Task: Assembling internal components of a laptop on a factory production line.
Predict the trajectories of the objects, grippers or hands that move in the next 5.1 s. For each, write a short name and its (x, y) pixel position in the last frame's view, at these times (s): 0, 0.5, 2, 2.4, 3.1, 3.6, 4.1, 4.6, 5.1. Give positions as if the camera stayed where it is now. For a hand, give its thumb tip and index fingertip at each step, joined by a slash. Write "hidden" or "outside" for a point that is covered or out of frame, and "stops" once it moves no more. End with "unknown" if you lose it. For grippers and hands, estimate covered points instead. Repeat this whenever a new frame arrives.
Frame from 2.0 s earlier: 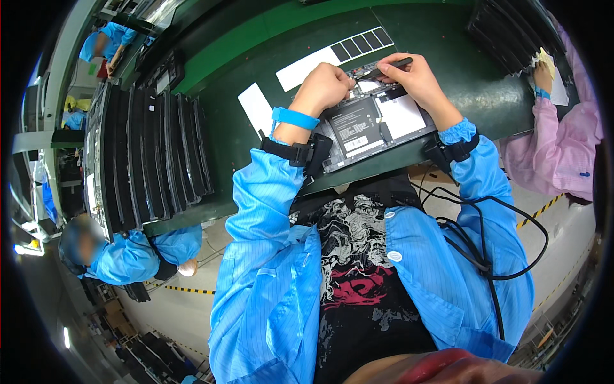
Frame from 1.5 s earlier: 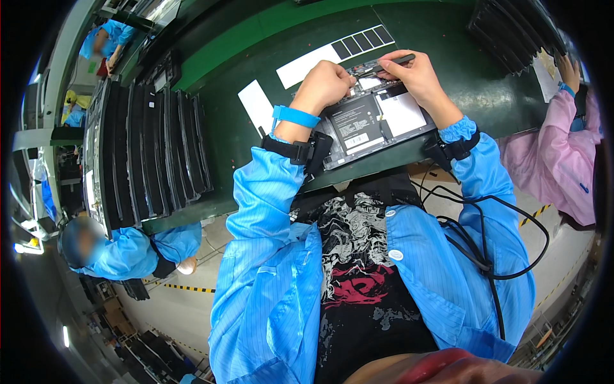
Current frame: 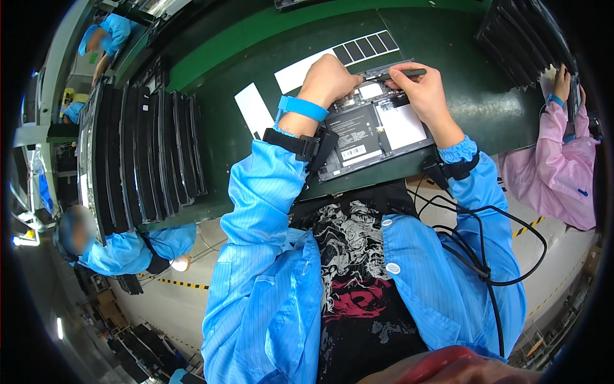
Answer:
black tweezers: (397, 74) (397, 75) (288, 116) (365, 77) (372, 80) (376, 70) (304, 127) stops
black tape piece: hidden hidden (275, 134) (335, 90) (342, 96) (335, 96) hidden hidden hidden
left hand: (361, 80)/(348, 91) (363, 81)/(349, 90) (291, 160)/(261, 127) (288, 159)/(261, 126) (338, 149)/(338, 129) (361, 138)/(345, 104) (293, 165)/(276, 143) unknown
right hand: (391, 72)/(389, 69) (392, 71)/(389, 69) (276, 122)/(281, 118) (346, 74)/(345, 67) (366, 77)/(364, 76) (370, 68)/(366, 66) (297, 128)/(301, 122) stops

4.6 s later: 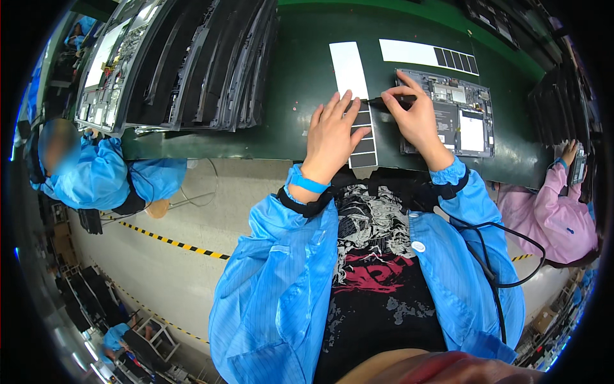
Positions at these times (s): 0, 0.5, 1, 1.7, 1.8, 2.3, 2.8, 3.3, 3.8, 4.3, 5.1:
black tweezers: (390, 101) (392, 99) (396, 97) (499, 100) (495, 99) (492, 99) (490, 99) (488, 96) hidden hidden hidden
open laptop chassis: (448, 114) (448, 114) (448, 114) (448, 114) (448, 114) (448, 114) (448, 114) (448, 114) (449, 117) (477, 51) hidden
black tape piece: (363, 106) (364, 105) (364, 104) (474, 94) (469, 93) (468, 100) (465, 100) (469, 94) hidden hidden hidden
right hand: (386, 96)/(388, 93) (388, 96)/(390, 93) (387, 98)/(387, 91) (501, 97)/(493, 91) (496, 94)/(488, 90) (492, 96)/(485, 94) (488, 94)/(483, 93) (489, 93)/(483, 89) (487, 131)/(486, 120) (517, 94)/(521, 88) outside

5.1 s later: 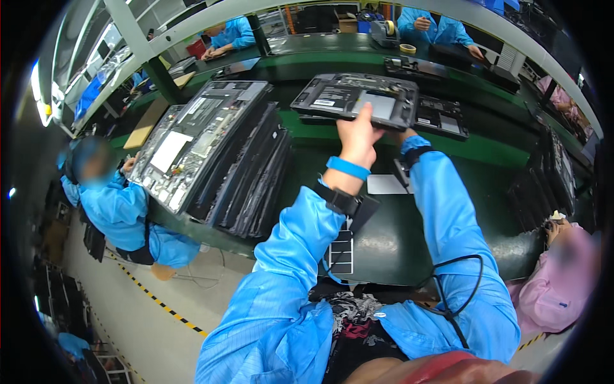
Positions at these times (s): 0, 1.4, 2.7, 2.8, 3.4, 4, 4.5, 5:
black tweezers: hidden (433, 167) (455, 170) (459, 175) (445, 205) (441, 206) (440, 208) (454, 202)
open laptop chassis: (356, 100) (409, 236) stops
black tape piece: hidden (413, 176) (423, 174) (426, 174) (420, 206) stops
left hand: (367, 101)/(365, 100) (429, 197)/(414, 175) (424, 194)/(412, 178) (423, 188)/(412, 174) (414, 205)/(406, 211) (409, 203)/(401, 208) (412, 204)/(402, 207) (414, 204)/(397, 210)
right hand: (375, 105)/(375, 100) (428, 162)/(427, 166) (451, 165)/(446, 165) (454, 169)/(450, 169) (443, 201)/(439, 200) (436, 202)/(433, 201) (435, 204)/(433, 203) (447, 197)/(442, 196)

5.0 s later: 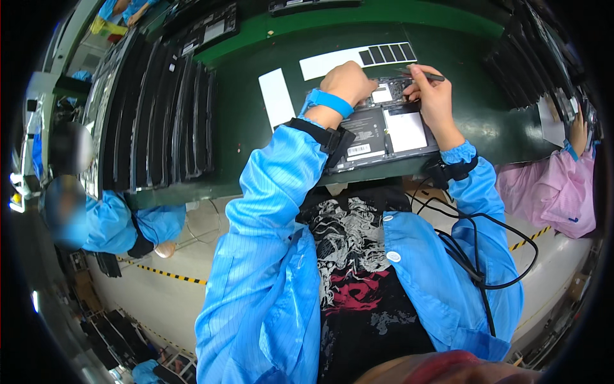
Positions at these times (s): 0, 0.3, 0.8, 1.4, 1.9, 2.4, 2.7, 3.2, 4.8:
black tweezers: (423, 74) (415, 103) (319, 110) (321, 111) (381, 88) (385, 89) (384, 86) (381, 86) (407, 91)
black tape piece: hidden hidden (295, 127) (301, 126) (346, 96) (352, 104) (351, 99) (351, 97) hidden
left hand: (374, 84)/(355, 95) (304, 136)/(293, 124) (306, 153)/(289, 128) (308, 154)/(291, 127) (312, 142)/(300, 120) (355, 154)/(360, 130) (355, 154)/(359, 130) (372, 147)/(363, 111) (309, 141)/(290, 123)
right hand: (412, 69)/(407, 69) (401, 97)/(396, 95) (311, 109)/(314, 103) (310, 112)/(313, 105) (370, 86)/(367, 82) (379, 85)/(374, 83) (377, 83)/(373, 81) (375, 82)/(371, 79) (394, 86)/(391, 78)

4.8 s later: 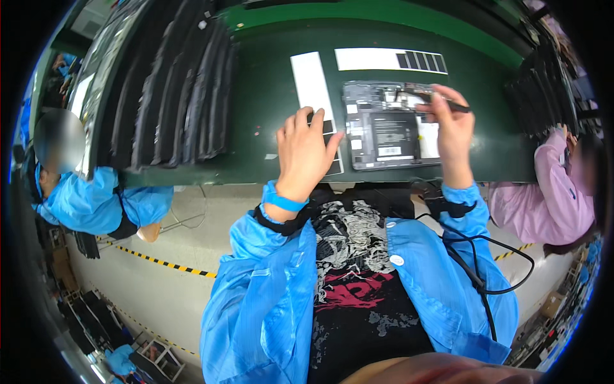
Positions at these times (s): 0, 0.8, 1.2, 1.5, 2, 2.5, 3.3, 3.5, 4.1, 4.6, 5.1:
black tweezers: (444, 103) (457, 100) (457, 100) (465, 94) hidden hidden hidden hidden hidden hidden hidden
open laptop chassis: (399, 125) (399, 125) (399, 125) (399, 125) (409, 121) (417, 94) outside stops
open laptop chassis: outside outside outside outside outside outside outside outside outside (417, 106) (422, 132)
black tape piece: (399, 95) (429, 103) (432, 102) (427, 97) hidden hidden hidden hidden hidden hidden hidden
left hand: (337, 133)/(320, 111) (436, 152)/(441, 135) (439, 152)/(442, 129) (439, 157)/(440, 117) (384, 159)/(377, 118) (366, 156)/(374, 131) (311, 139)/(303, 118) (310, 140)/(307, 124) (311, 136)/(307, 122) (382, 146)/(349, 105) (367, 141)/(352, 128)
right hand: (434, 96)/(430, 87) (456, 94)/(449, 94) (455, 94)/(448, 93) (463, 90)/(454, 84) (460, 133)/(459, 121) (474, 118)/(476, 105) outside outside outside (470, 128)/(469, 114) (485, 131)/(479, 124)

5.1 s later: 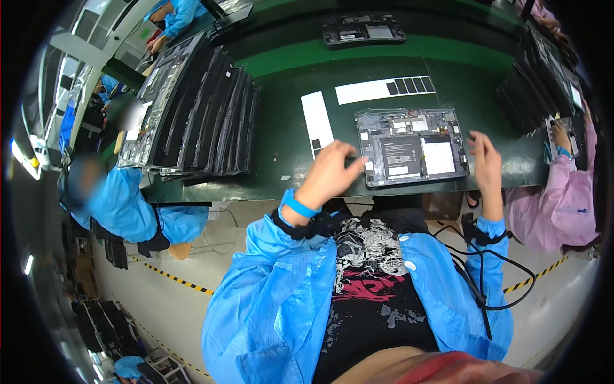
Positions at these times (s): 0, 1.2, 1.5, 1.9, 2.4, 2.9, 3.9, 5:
black tweezers: hidden (416, 78) (421, 78) (445, 108) (443, 111) (442, 111) (456, 106) (350, 132)
black tape piece: (391, 88) (391, 86) (398, 85) (412, 112) (421, 115) (421, 114) hidden hidden
left hand: (364, 162)/(352, 153) (410, 102)/(395, 89) (412, 104)/(398, 91) (401, 109)/(390, 111) (412, 119)/(404, 121) (412, 116)/(402, 120) (411, 117)/(395, 124) (337, 162)/(322, 140)
right hand: (476, 137)/(472, 133) (408, 77)/(409, 77) (414, 71)/(414, 72) (438, 102)/(438, 104) (438, 106)/(438, 108) (436, 108)/(436, 109) (450, 100)/(448, 101) (343, 131)/(344, 130)

